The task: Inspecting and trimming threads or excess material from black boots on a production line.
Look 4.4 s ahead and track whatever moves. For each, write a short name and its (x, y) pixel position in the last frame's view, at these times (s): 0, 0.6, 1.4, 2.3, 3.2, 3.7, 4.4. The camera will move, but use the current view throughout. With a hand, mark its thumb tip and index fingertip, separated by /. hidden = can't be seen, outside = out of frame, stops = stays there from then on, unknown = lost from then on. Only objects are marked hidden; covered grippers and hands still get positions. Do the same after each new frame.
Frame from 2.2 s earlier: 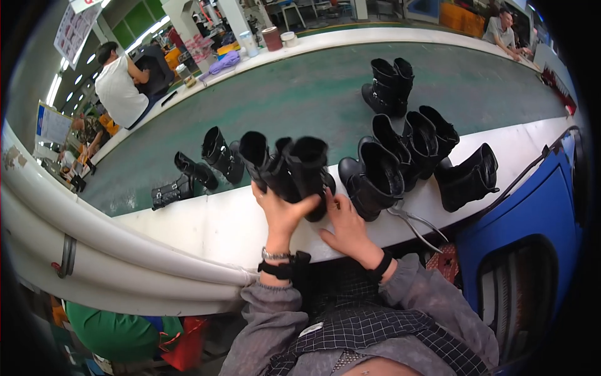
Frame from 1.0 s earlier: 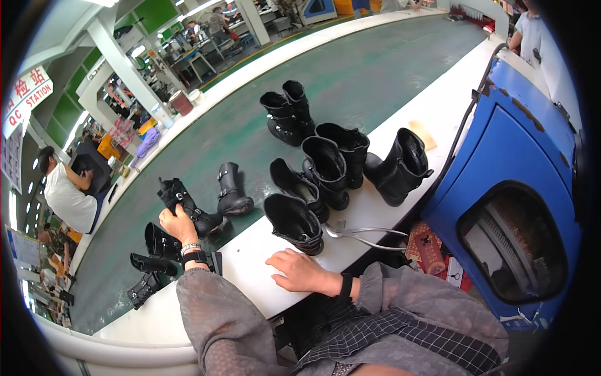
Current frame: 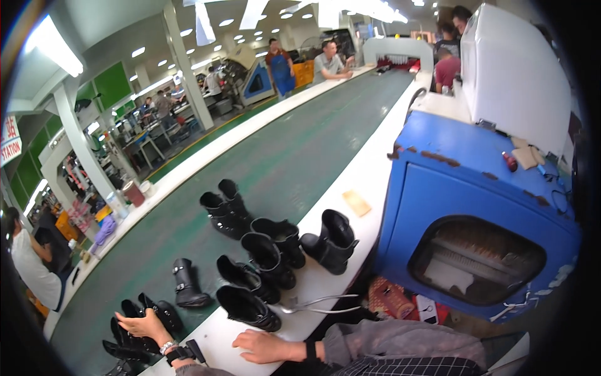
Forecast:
pair of black buckled boots: (155, 314) (144, 325) stops
small black buckled boot: (188, 285) (186, 283) (163, 299) (187, 349) (209, 363) (228, 356) outside
left hand: (142, 311)/(115, 309) (208, 310)/(192, 290) (147, 315)/(157, 298) (156, 339)/(168, 320) (169, 323)/(195, 320) (210, 338)/(210, 315) (241, 361)/(229, 345)
right hand: (245, 355)/(235, 346) (244, 356)/(237, 347) (245, 356)/(237, 347) (209, 355)/(193, 331) (226, 353)/(215, 337) (250, 347)/(236, 330) (327, 308)/(319, 294)

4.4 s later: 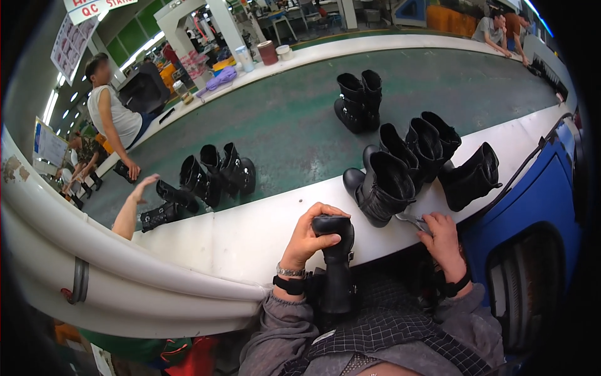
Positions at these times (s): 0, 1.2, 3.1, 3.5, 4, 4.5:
small black buckled boot: (336, 263) (335, 286) (334, 280) (339, 278) (348, 274) (348, 280)
metal lasting pliers: (415, 223) (368, 235) (359, 233) (361, 224) (363, 188) (362, 219)
left hand: (340, 240)/(336, 217) (349, 262)/(338, 246) (345, 254)/(335, 240) (351, 247)/(342, 234) (357, 234)/(347, 227) (360, 242)/(348, 234)
right hand: (423, 235)/(428, 217) (404, 269)/(382, 238) (388, 253)/(361, 223) (395, 241)/(370, 211) (399, 218)/(369, 182) (400, 226)/(362, 200)

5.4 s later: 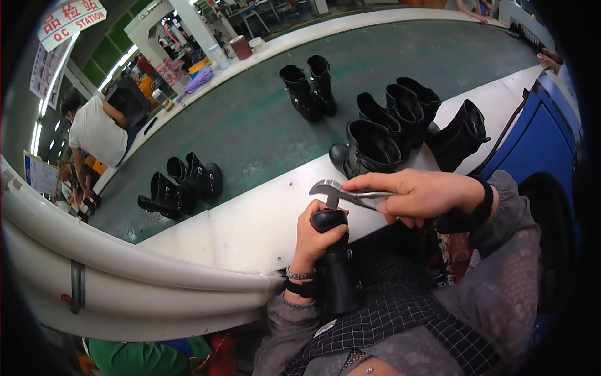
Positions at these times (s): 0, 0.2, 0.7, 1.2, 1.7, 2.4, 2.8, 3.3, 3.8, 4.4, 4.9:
small black buckled boot: (336, 261) (336, 262) (331, 255) (332, 256) (358, 250) (363, 250) (362, 253) (305, 255) (308, 259) (362, 236) (310, 227)
metal lasting pliers: (346, 194) (345, 200) (350, 200) (349, 185) (372, 206) (354, 195) (355, 194) (403, 211) (397, 200) (407, 192) (407, 192)
left hand: (344, 227)/(335, 213) (343, 228)/(334, 214) (331, 220)/(324, 209) (330, 220)/(322, 211) (355, 215)/(335, 209) (366, 215)/(349, 208) (366, 220)/(351, 211) (281, 217)/(316, 209) (275, 225)/(311, 213) (319, 214)/(341, 209) (337, 234)/(325, 227)
right hand: (390, 209)/(355, 183) (385, 209)/(351, 180) (378, 217)/(349, 189) (378, 213)/(353, 186) (397, 228)/(379, 199) (390, 204)/(362, 181) (390, 197)/(362, 179) (426, 226)/(410, 206) (422, 199)/(416, 183) (361, 257)/(356, 218) (348, 238)/(338, 215)

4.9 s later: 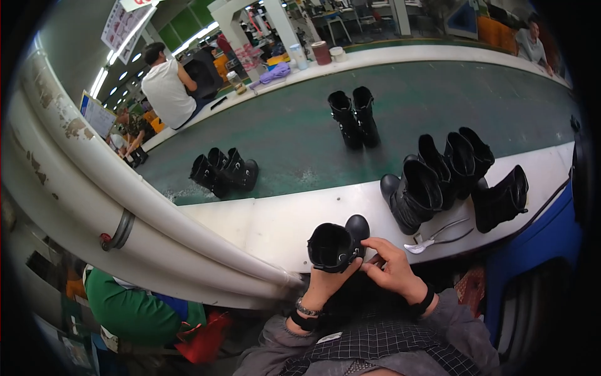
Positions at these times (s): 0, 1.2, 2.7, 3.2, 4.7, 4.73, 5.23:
small black buckled boot: (336, 244) (277, 140) (206, 136) stops
black quilted buckled boot: (411, 195) (411, 195) (387, 218) (354, 273) (331, 182) (325, 180) (293, 164)
left hand: (359, 259)/(350, 249) (279, 143)/(293, 137) (355, 229)/(357, 214) (348, 253)/(349, 224) (316, 181)/(321, 183) (310, 178)/(317, 179) (291, 168)/(290, 167)
right hand: (368, 266)/(366, 242) (376, 259)/(376, 256) (392, 226)/(392, 210) (362, 269)/(370, 239) (371, 250)/(369, 235) (371, 251)/(368, 237) (371, 249)/(368, 241)

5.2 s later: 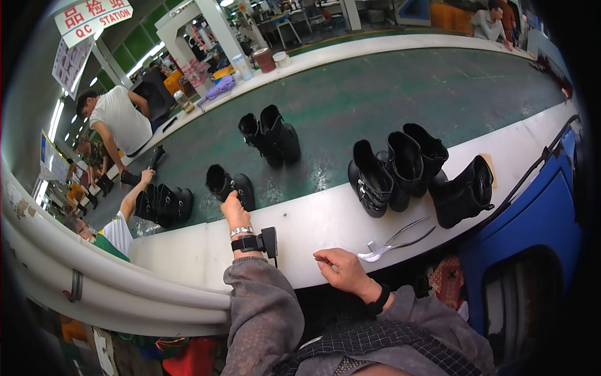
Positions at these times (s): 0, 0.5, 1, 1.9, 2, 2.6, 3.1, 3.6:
black quilted buckled boot: (230, 186) (210, 199) stops
black quilted buckled boot: (370, 179) (370, 179) (359, 198) (303, 277) (305, 277) (337, 239) (298, 221) (249, 203)
left hand: (234, 187)/(234, 186) (315, 255)/(312, 242) (309, 249)/(312, 236) (286, 262)/(295, 239) (290, 262)/(297, 238) (316, 260)/(300, 229) (318, 245)/(305, 232) (259, 203)/(271, 205)
right hand: (322, 263)/(318, 255) (372, 227)/(392, 201) (376, 198)/(376, 190) (327, 281)/(317, 276) (328, 281)/(320, 275) (335, 266)/(339, 244) (325, 276)/(326, 251) (328, 275)/(327, 259)

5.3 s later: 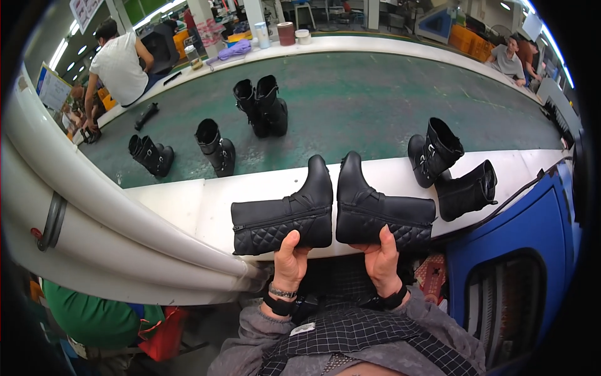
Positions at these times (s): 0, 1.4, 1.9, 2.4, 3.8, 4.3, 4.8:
black quilted buckled boot: (286, 216) (292, 215) (293, 217) (289, 214) (293, 185) stops
black quilted buckled boot: (377, 211) (380, 211) (382, 210) (365, 176) (393, 185) (393, 185) (387, 182)
black quilted buckled boot: (434, 152) (434, 152) (434, 152) (434, 152) (459, 164) (324, 224) (307, 220)
left hand: (293, 233)/(299, 217) (301, 233)/(302, 217) (299, 233)/(299, 217) (308, 227)/(297, 211) (350, 260)/(306, 235) (348, 243)/(332, 227) (339, 231)/(329, 219)
right hand: (388, 225)/(364, 215) (385, 228)/(363, 220) (379, 229)/(365, 219) (348, 221)/(357, 200) (487, 216)/(486, 185) (344, 259)/(350, 222) (363, 210)/(377, 188)

